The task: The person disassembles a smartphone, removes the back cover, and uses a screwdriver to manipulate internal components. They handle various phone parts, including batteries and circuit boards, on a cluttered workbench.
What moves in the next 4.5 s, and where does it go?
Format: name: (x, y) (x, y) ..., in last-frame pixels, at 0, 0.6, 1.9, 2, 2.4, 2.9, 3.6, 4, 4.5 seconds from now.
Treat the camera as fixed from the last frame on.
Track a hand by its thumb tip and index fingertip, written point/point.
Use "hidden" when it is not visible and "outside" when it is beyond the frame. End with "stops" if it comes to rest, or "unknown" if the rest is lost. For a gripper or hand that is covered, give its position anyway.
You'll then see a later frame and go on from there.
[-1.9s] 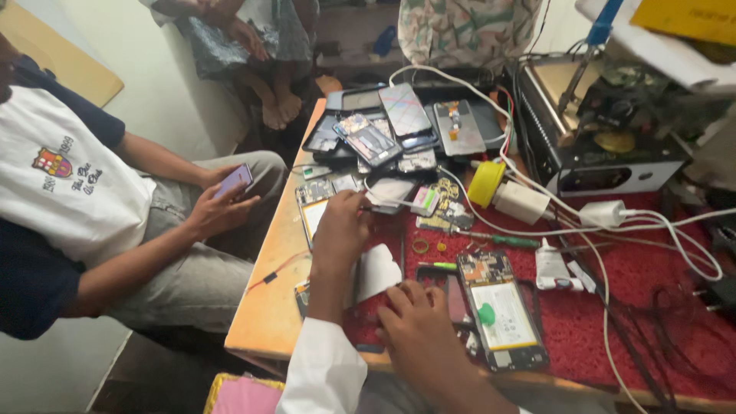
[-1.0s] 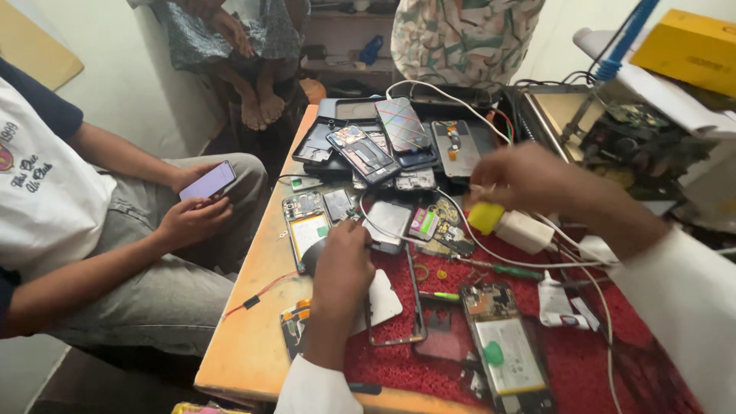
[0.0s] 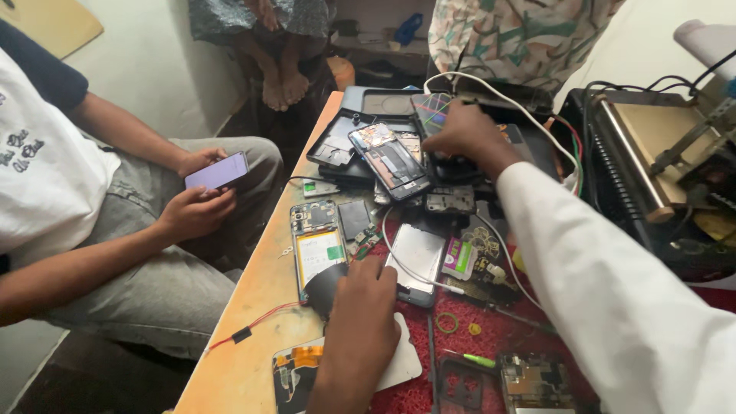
black Vivo back cover: hidden hidden hidden hidden hidden hidden (377, 255) (387, 280) (368, 344)
blue smartphone with dark screen: hidden hidden (398, 141) (394, 144) (397, 143) (387, 146) (394, 208) (409, 175) (374, 141)
phone with crisscross patterned back: (435, 117) (441, 120) hidden hidden hidden hidden (441, 131) stops
left hand: (381, 311)/(390, 288) (381, 312)/(390, 290) (385, 316)/(389, 292) (386, 315)/(390, 293) (380, 317)/(388, 293) (378, 312)/(384, 289) (380, 261)/(379, 242) (382, 283)/(386, 270) (366, 339)/(368, 333)
right hand: (429, 148)/(454, 121) (439, 146)/(458, 108) (394, 149)/(399, 123) (392, 152)/(397, 124) (403, 135)/(390, 132) (398, 132)/(371, 140) (411, 220)/(367, 185) (436, 151)/(391, 163) (378, 166)/(392, 150)

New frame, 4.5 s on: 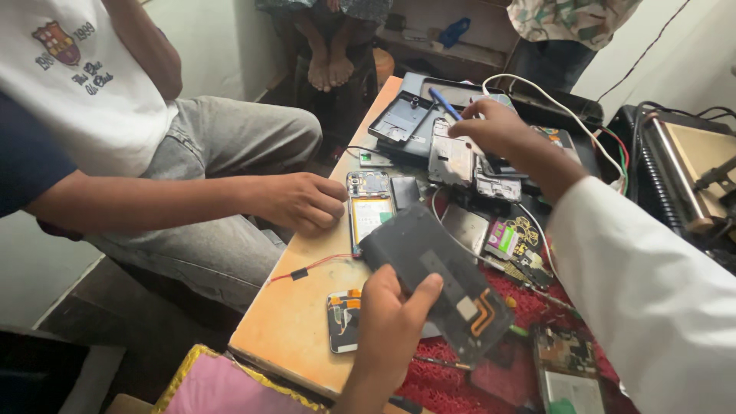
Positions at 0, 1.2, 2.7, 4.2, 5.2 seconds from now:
black Vivo back cover: (437, 282) (516, 413) outside outside outside
left hand: (437, 277)/(437, 274) outside/(505, 353) outside outside outside
right hand: (450, 133)/(462, 122) outside outside outside outside/(502, 394)

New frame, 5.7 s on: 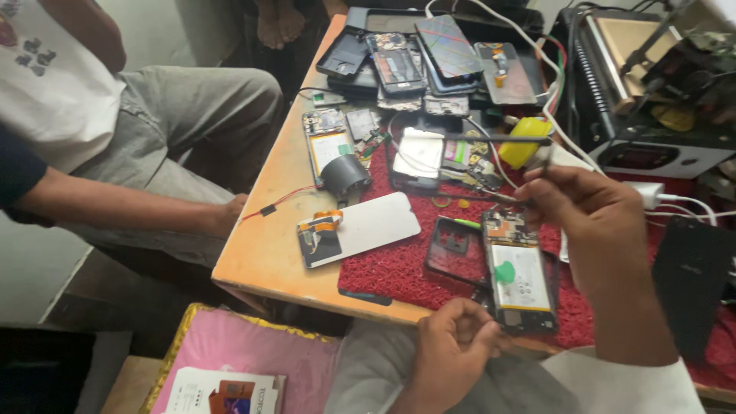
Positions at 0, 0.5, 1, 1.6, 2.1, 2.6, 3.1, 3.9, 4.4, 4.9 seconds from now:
opened phone with white battery and green sticker: (519, 270) (519, 270) (519, 270) (519, 270) (514, 252) (599, 268) (490, 295) (434, 363) (438, 370) (501, 399)
hollow black phone frame: (466, 167) (548, 244) (658, 273) (478, 362) (376, 252) (395, 235) stops
metal motherboard cover plate: (511, 303) (511, 303) (511, 303) (511, 303) (511, 303) (511, 303) (511, 303) (511, 303) (518, 298) (529, 342)
left hand: (493, 327)/(488, 322) (487, 320)/(473, 323) (485, 312)/(473, 318) (447, 314)/(471, 315) (398, 225)/(417, 221) (428, 225)/(421, 215) (437, 264)/(477, 252) (392, 335)/(419, 312) (400, 335)/(426, 311) (490, 361)/(500, 327)
right hand: (535, 188)/(531, 178) (655, 299)/(637, 289) (692, 342)/(674, 325) (596, 370)/(576, 335) (492, 270)/(560, 213) (566, 267)/(641, 189) (498, 177)/(500, 157) (549, 203)/(537, 189) (535, 330)/(538, 311) (578, 356)/(562, 329)

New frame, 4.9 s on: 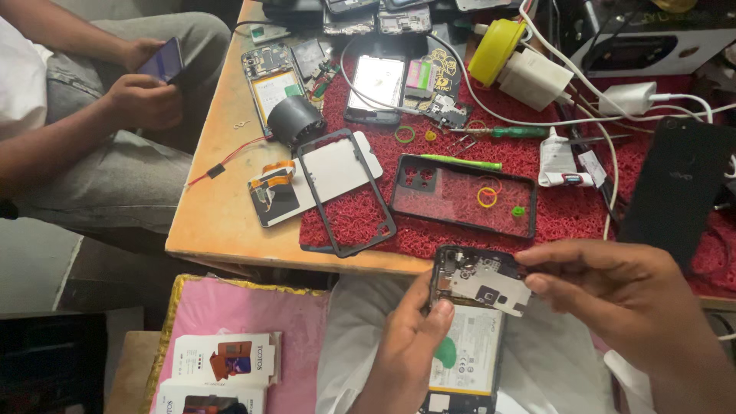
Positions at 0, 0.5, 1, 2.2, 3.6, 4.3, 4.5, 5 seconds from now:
opened phone with white battery and green sticker: (469, 339) (482, 351) (490, 362) (510, 410) outside (499, 398) (498, 388) (501, 381)
metal motherboard cover plate: (488, 282) (493, 294) (501, 304) (529, 359) (531, 366) (506, 344) (500, 333) (499, 328)
left hand: (446, 307)/(460, 270) (462, 312)/(482, 295) (481, 312)/(486, 308) (511, 354)/(511, 360) (497, 363)/(516, 377) (502, 350)/(498, 350) (494, 339)/(492, 341) (494, 339)/(490, 338)
right hand: (542, 289)/(527, 262) (524, 301)/(522, 271) (505, 333)/(513, 280) (542, 357)/(529, 342) (554, 380)/(530, 372) (529, 361)/(518, 360) (531, 373)/(514, 340) (527, 362)/(515, 331)

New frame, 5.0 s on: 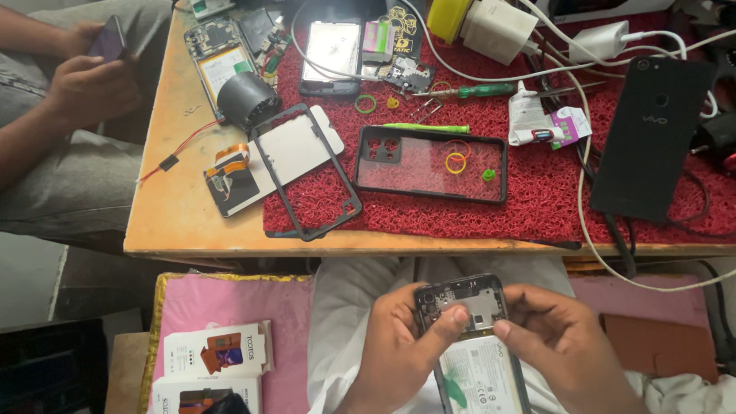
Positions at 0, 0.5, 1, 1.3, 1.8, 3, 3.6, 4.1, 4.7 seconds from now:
opened phone with white battery and green sticker: (475, 356) (462, 341) (439, 328) (438, 325) (439, 309) (455, 264) (453, 211) (464, 207) (476, 203)
metal motherboard cover plate: (465, 306) (432, 299) (410, 289) (411, 286) (407, 274) (407, 225) (409, 193) (427, 195) (440, 198)
clear phone case with black rim: (430, 164) (430, 164) (430, 164) (430, 164) (430, 164) (468, 70) (599, 36) outside outside
yellow rubber band: (455, 162) (455, 162) (455, 162) (446, 170) (389, 107) stops
small knotted green rubber band: (489, 175) (489, 175) (446, 138) (424, 119) (391, 90) (400, 102) stops
left hand: (461, 317)/(458, 315) (432, 310)/(432, 303) (411, 301)/(412, 294) (412, 298)/(411, 298) (408, 288)/(408, 285) (411, 237)/(412, 236) (415, 197)/(412, 202) (431, 206)/(422, 206) (444, 214)/(435, 215)
right hand: (502, 334)/(489, 304) (479, 300)/(456, 278) (474, 172)/(462, 157) (455, 169)/(458, 166) (407, 71)/(405, 61) (474, 126)/(472, 73) (604, 85)/(612, 43) outside (381, 74)/(373, 65)

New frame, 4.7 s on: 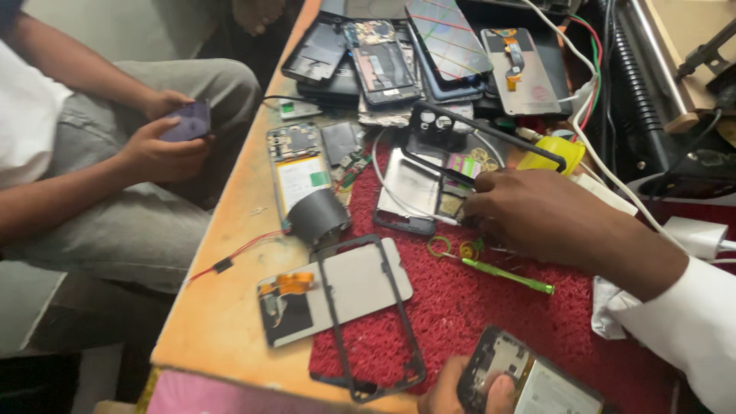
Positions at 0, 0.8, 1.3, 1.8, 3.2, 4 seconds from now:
opened phone with white battery and green sticker: (541, 385) outside outside outside (515, 395) (521, 400)
metal motherboard cover plate: (497, 362) (489, 387) (486, 388) (489, 393) (467, 361) (468, 366)
clear phone case with black rim: (481, 152) (457, 188) stops
left hand: (502, 387)/(487, 379) (499, 403)/(480, 388) (495, 406)/(484, 396) (496, 403)/(495, 395) (458, 366)/(465, 351) (458, 373)/(468, 365)
right hand: (474, 238)/(464, 223) (481, 205)/(460, 106) outside/(538, 377) outside/(570, 397) outside outside

